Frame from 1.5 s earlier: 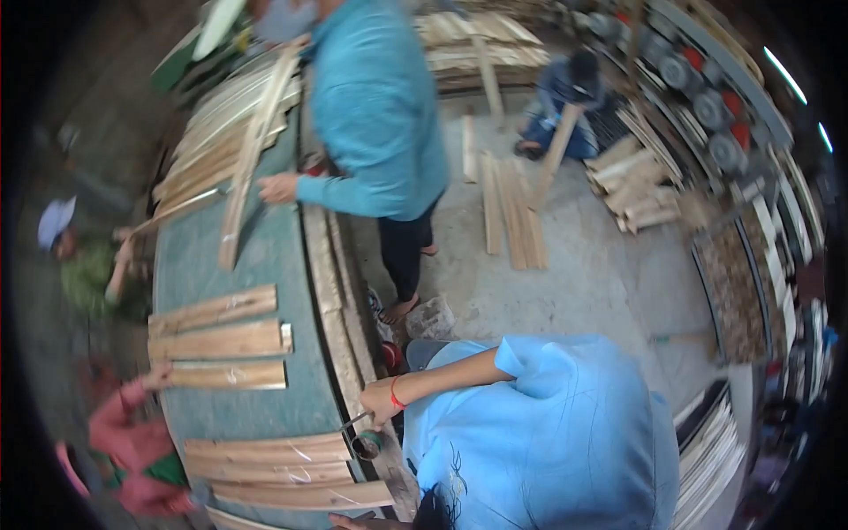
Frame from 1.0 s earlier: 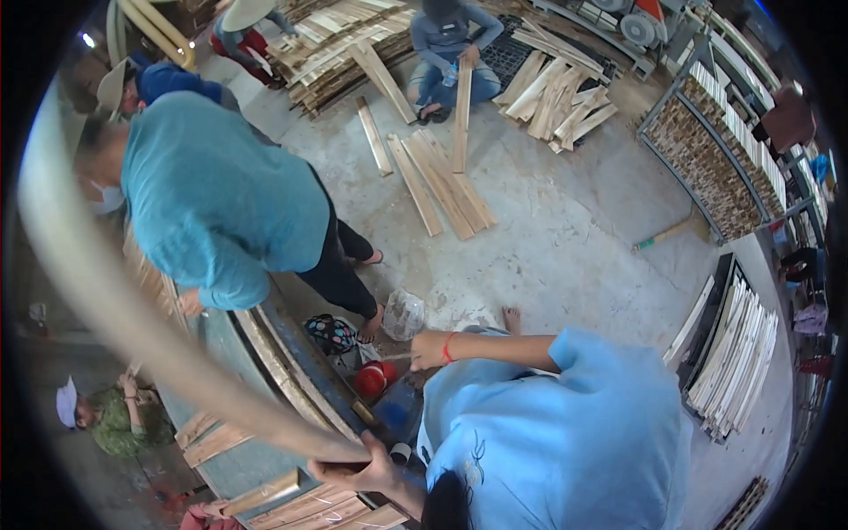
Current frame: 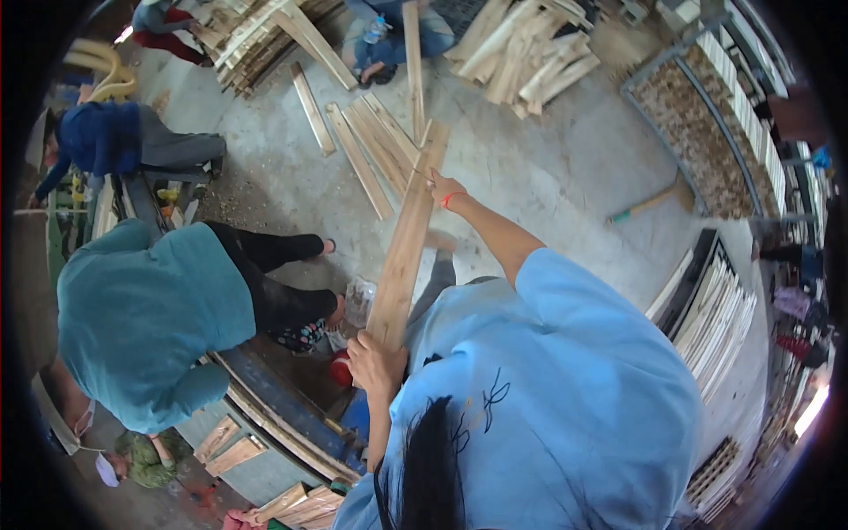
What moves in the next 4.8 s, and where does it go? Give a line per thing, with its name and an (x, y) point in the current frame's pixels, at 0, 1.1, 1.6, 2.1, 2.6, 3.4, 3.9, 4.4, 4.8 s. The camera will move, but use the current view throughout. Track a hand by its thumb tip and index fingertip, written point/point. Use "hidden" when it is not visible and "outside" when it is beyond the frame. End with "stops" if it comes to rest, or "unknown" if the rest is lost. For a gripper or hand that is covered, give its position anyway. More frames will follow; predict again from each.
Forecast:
small metal putty knife: (421, 174) hidden hidden hidden hidden (414, 342) (411, 485) (362, 512) (361, 513)
plain tan wooden plank: (408, 238) (383, 127) (381, 97) (380, 88) (396, 59) hidden hidden hidden hidden
left hand: (397, 346)/(366, 336) (368, 131)/(336, 125) (388, 90)/(359, 99) (390, 81)/(362, 92) (424, 158)/(396, 173) (576, 332)/(579, 323) (495, 439)/(504, 432) (372, 505)/(377, 507) (382, 497)/(389, 495)
right hand: (428, 180)/(430, 172) (389, 72)/(393, 70) (419, 73)/(424, 79) (420, 71)/(425, 78) (443, 123)/(448, 126) (420, 343)/(413, 340) (413, 486)/(409, 483) (368, 518)/(363, 511) (364, 521)/(362, 510)

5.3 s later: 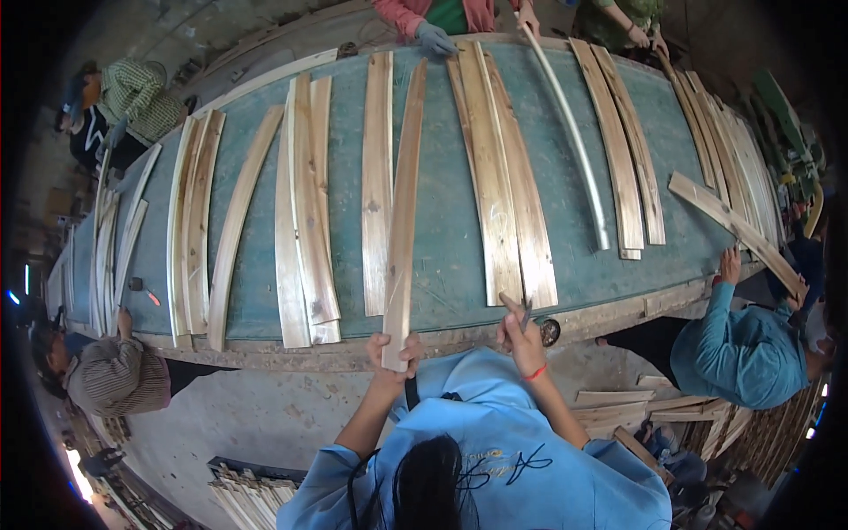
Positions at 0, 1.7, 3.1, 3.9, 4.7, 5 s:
small metal putty knife: (525, 318) (521, 326) (529, 319) (515, 333) (522, 321) (522, 318)
reddish wooden plank with pale edge: (404, 212) (405, 225) (346, 225) (339, 219) (331, 209) (331, 209)
wooden plank with dark knot: (378, 179) (378, 179) (378, 179) (378, 179) (354, 216) (359, 224)
wooden plank chalk-marked 5: (489, 172) (489, 172) (489, 172) (489, 172) (469, 191) (470, 202)
left hand: (383, 336)/(418, 311) (400, 359)/(371, 318) (366, 309)/(330, 292) (365, 304)/(339, 288) (337, 304)/(358, 280) (345, 304)/(367, 282)
right hand: (510, 312)/(503, 297) (506, 321)/(500, 304) (509, 318)/(502, 302) (494, 327)/(490, 311) (503, 317)/(498, 303) (503, 315)/(497, 300)

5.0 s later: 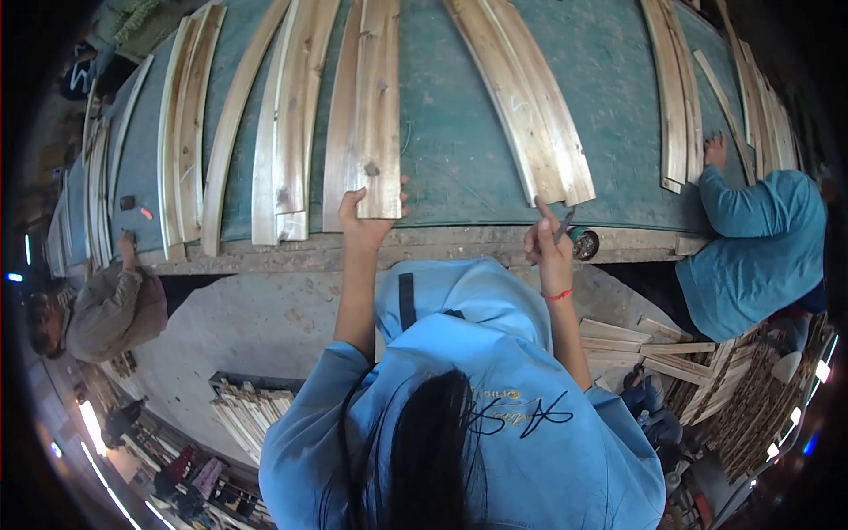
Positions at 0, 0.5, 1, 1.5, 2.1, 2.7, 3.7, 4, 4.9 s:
small metal putty knife: (564, 225) (575, 218) (550, 211) (497, 188) hidden hidden hidden hidden hidden
wooden plank with dark knot: (380, 103) (383, 95) (386, 62) (401, 70) (388, 65) stops
wooden plank chalk-marked 2: hidden hidden (558, 95) (558, 95) (558, 95) (473, 56) (450, 53) (398, 56) (444, 114)
wooden plank chalk-marked 5: (510, 93) (512, 87) (500, 66) (487, 72) (570, 73) (551, 65) (544, 63) (530, 51) (551, 60)
left hand: (359, 192)/(385, 168) (363, 192)/(390, 167) (382, 198)/(371, 178) (403, 202)/(365, 174) (502, 167)/(482, 148) (415, 178)/(423, 179) (399, 235)/(425, 239) (396, 237)/(427, 241) (420, 245)/(416, 258)
right hand: (546, 218)/(537, 202) (557, 214)/(546, 198) (538, 208)/(542, 193) (493, 203)/(528, 166) (599, 177)/(615, 153) (598, 210)/(612, 181) (596, 210)/(611, 180) (593, 207)/(608, 179) (582, 203)/(602, 176)

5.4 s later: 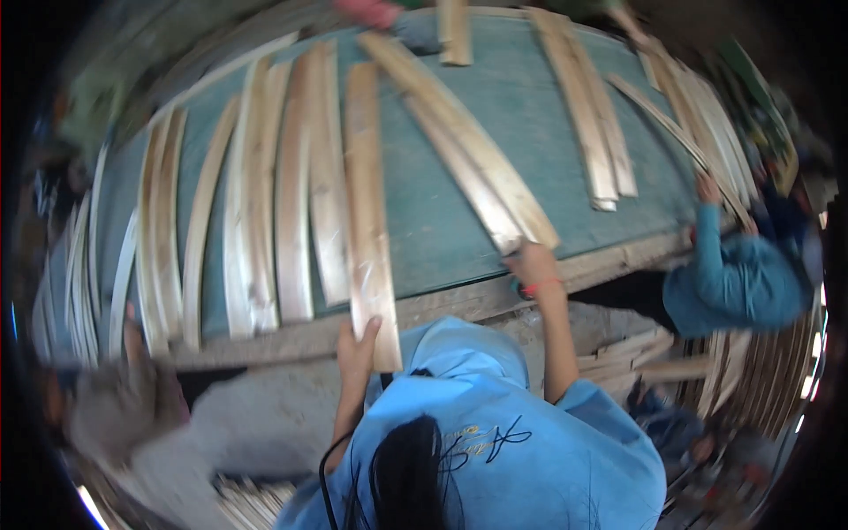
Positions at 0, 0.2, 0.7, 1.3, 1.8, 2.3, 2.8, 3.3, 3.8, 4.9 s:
small metal putty knife: hidden hidden hidden hidden (462, 238) (477, 249) (451, 266) (443, 265) (445, 263) (441, 255)
wooden plank chalk-marked 2: (367, 212) (379, 210) (379, 194) (357, 187) (360, 196) (343, 195) (348, 192) (343, 215) (342, 208) (340, 175)
wooden plank with long crack: (457, 170) (457, 170) (451, 162) (447, 154) (432, 141) (405, 170) (390, 176) (393, 214) (392, 224) (386, 262)
left hand: (374, 322)/(365, 324) (359, 300)/(348, 296) (390, 243)/(389, 242) (359, 244)/(377, 246) (348, 273)/(371, 263) (347, 279)/(370, 263) (361, 283)/(376, 270) (363, 268)/(356, 258) (345, 235)/(328, 225) (396, 277)/(396, 272)
right hand: (509, 259)/(516, 250) (477, 244)/(479, 244) (473, 229)/(475, 230) (464, 219)/(467, 218) (470, 257)/(478, 250) (463, 275)/(455, 271) (434, 290)/(440, 287) (425, 289)/(427, 287) (425, 293)/(426, 285) (419, 283)/(415, 287)

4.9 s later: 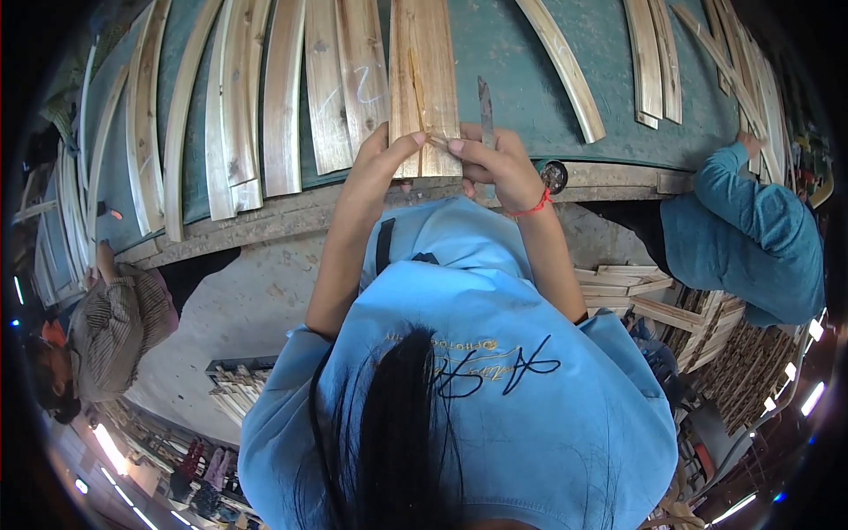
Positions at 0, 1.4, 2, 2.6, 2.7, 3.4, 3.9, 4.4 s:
small metal putty knife: (485, 113) (425, 200) (527, 148) (524, 143) (523, 142) (518, 136) hidden hidden
wooden plank chalk-marked 5: (563, 64) (563, 64) (563, 64) (558, 14) (548, 11) (559, 21) (470, 34) (458, 12)
wooden plank with long crack: (424, 79) (415, 30) (392, 23) (400, 19) stops
left hand: (422, 132)/(420, 130) (421, 125)/(425, 124) (433, 94)/(372, 89) (437, 152)/(386, 128) (436, 144)/(386, 124) (472, 108)/(472, 108) (400, 145)/(451, 121) (466, 105)/(438, 102)
right hand: (452, 143)/(444, 148) (428, 211)/(446, 206) (517, 163)/(517, 139) (560, 122)/(591, 103) (548, 123)/(581, 98) (522, 159)/(555, 117) (529, 163)/(545, 128) (576, 149)/(597, 132)

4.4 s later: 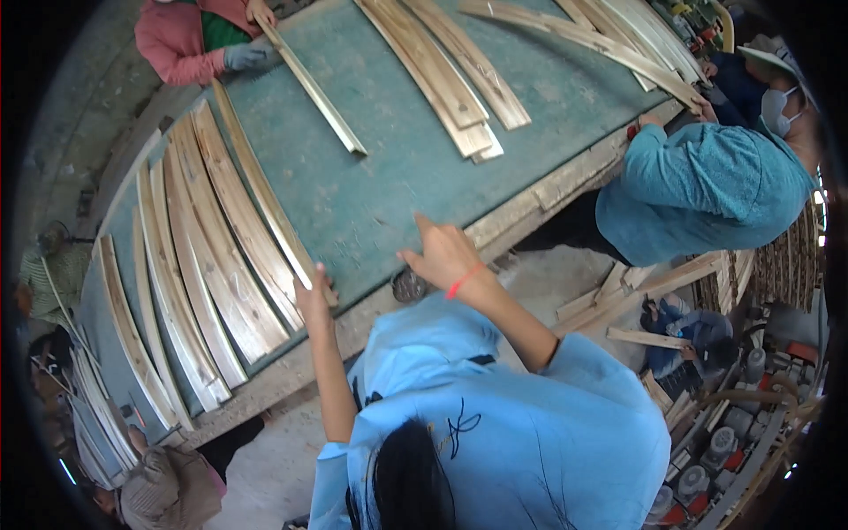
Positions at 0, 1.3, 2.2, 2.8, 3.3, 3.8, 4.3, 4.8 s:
small metal putty knife: hidden (400, 220) (380, 233) (367, 242) (366, 251) (372, 245) (342, 270) (301, 305)
small green tin of filler: (409, 285) (409, 285) (409, 285) (409, 285) (411, 290) (406, 291) (321, 325) (275, 328)
left hand: (320, 265)/(309, 268) (320, 326)/(281, 316) (355, 324)/(318, 307) (415, 324)/(382, 286) (430, 307)/(400, 279) (421, 304)/(396, 275) (351, 336)/(315, 303) (309, 322)/(256, 304)
right hand: (405, 256)/(424, 222) (409, 250)/(429, 224) (395, 260)/(413, 237) (379, 273)/(393, 249) (370, 286)/(377, 248) (374, 279)/(383, 243) (357, 272)/(362, 269) (325, 312)/(310, 298)

